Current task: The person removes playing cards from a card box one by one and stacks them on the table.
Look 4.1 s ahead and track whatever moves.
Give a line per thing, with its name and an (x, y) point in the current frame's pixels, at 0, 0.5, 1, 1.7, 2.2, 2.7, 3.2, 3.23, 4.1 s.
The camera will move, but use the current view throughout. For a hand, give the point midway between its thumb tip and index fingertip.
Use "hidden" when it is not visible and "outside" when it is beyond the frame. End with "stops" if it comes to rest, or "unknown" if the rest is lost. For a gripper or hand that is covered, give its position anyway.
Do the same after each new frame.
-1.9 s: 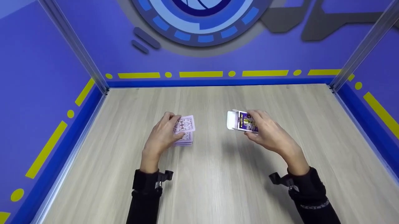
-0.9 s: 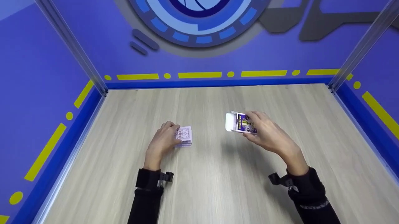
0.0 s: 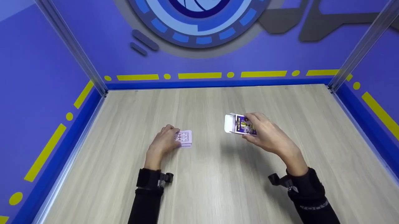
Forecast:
purple card box: (243, 124) (242, 125) (240, 128) (232, 133) (236, 130) (235, 131) (239, 127) (239, 128) (248, 121)
pink-backed playing card: hidden hidden hidden hidden (216, 131) (214, 131) (206, 126) (205, 126) (183, 125)
left hand: (182, 139) (185, 131) (214, 130) (221, 133) (214, 127) (218, 135) (207, 130) (206, 129) (182, 128)
right hand: (246, 129) (246, 129) (242, 132) (233, 137) (236, 134) (236, 134) (242, 131) (242, 131) (253, 126)

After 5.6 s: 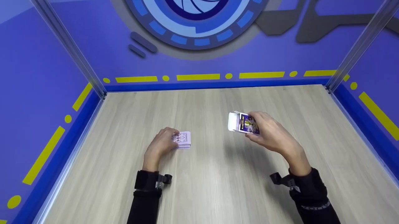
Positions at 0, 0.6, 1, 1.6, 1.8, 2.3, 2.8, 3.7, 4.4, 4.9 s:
purple card box: (246, 123) (245, 123) (245, 124) (232, 132) (231, 134) (231, 134) (236, 130) (240, 128) (251, 121) (250, 121)
pink-backed playing card: hidden hidden hidden hidden hidden hidden (215, 131) (206, 128) (178, 126) (182, 134)
left hand: (179, 141) (182, 139) (193, 126) (218, 132) (219, 133) (219, 135) (212, 130) (206, 132) (179, 130) (181, 136)
right hand: (250, 127) (249, 128) (249, 128) (234, 135) (232, 137) (232, 137) (236, 134) (243, 131) (256, 125) (255, 126)

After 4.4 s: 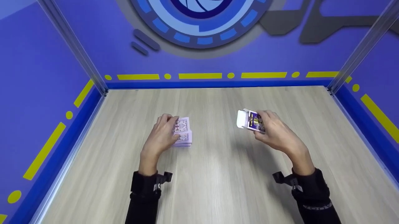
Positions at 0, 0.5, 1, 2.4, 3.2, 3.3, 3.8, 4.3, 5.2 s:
purple card box: (253, 121) (252, 121) (250, 122) (249, 124) (248, 124) (248, 124) (248, 124) (247, 124) (238, 130)
pink-backed playing card: (180, 124) (184, 132) (185, 135) (190, 135) (190, 137) (190, 137) (188, 138) (188, 138) (182, 138)
left hand: (181, 128) (183, 135) (183, 137) (194, 135) (195, 140) (195, 140) (190, 141) (192, 140) (223, 133)
right hand: (258, 125) (257, 126) (254, 126) (252, 128) (251, 128) (251, 128) (251, 128) (250, 129) (239, 134)

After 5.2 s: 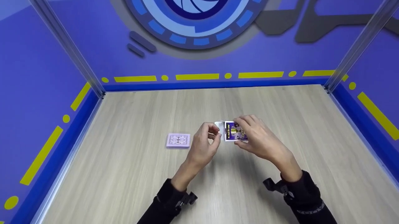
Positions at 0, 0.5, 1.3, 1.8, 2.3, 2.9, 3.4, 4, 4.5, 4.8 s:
purple card box: (235, 131) (232, 135) (238, 131) (238, 130) (239, 130) (244, 125) stops
pink-backed playing card: hidden hidden (216, 131) (215, 130) (211, 130) (185, 126) (181, 134) (179, 137) stops
left hand: (221, 134) (221, 134) (213, 128) (215, 133) (210, 133) (186, 129) (180, 136) (178, 140) stops
right hand: (237, 134) (232, 139) (237, 135) (237, 134) (239, 134) (247, 129) stops

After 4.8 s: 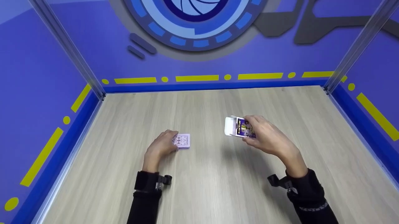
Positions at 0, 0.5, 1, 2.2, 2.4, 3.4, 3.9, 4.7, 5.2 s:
purple card box: (243, 128) (243, 127) (243, 127) (231, 134) (229, 137) (238, 131) (237, 132) (246, 123) (250, 123)
pink-backed playing card: hidden hidden hidden hidden hidden (215, 133) (213, 134) (186, 125) (181, 132)
left hand: (178, 142) (180, 142) (180, 142) (218, 135) (219, 135) (217, 135) (217, 136) (189, 127) (182, 134)
right hand: (246, 131) (246, 131) (246, 130) (233, 137) (230, 140) (237, 135) (237, 136) (250, 127) (254, 126)

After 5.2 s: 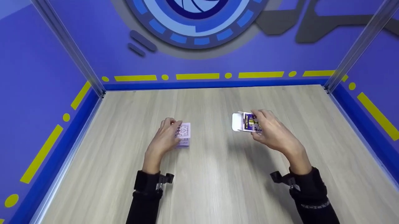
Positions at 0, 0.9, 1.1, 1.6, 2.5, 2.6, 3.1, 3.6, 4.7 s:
purple card box: (250, 122) (247, 124) (247, 124) (246, 124) (245, 124) (245, 124) (240, 127) (233, 131) (235, 132)
pink-backed playing card: (182, 130) (183, 136) (183, 135) (183, 137) (182, 138) (177, 137) stops
left hand: (183, 132) (181, 139) (181, 138) (183, 140) (183, 141) (184, 140) (203, 126) (220, 134) (214, 127)
right hand: (255, 125) (250, 127) (250, 128) (249, 128) (249, 128) (249, 128) (243, 130) (235, 135) (235, 135)

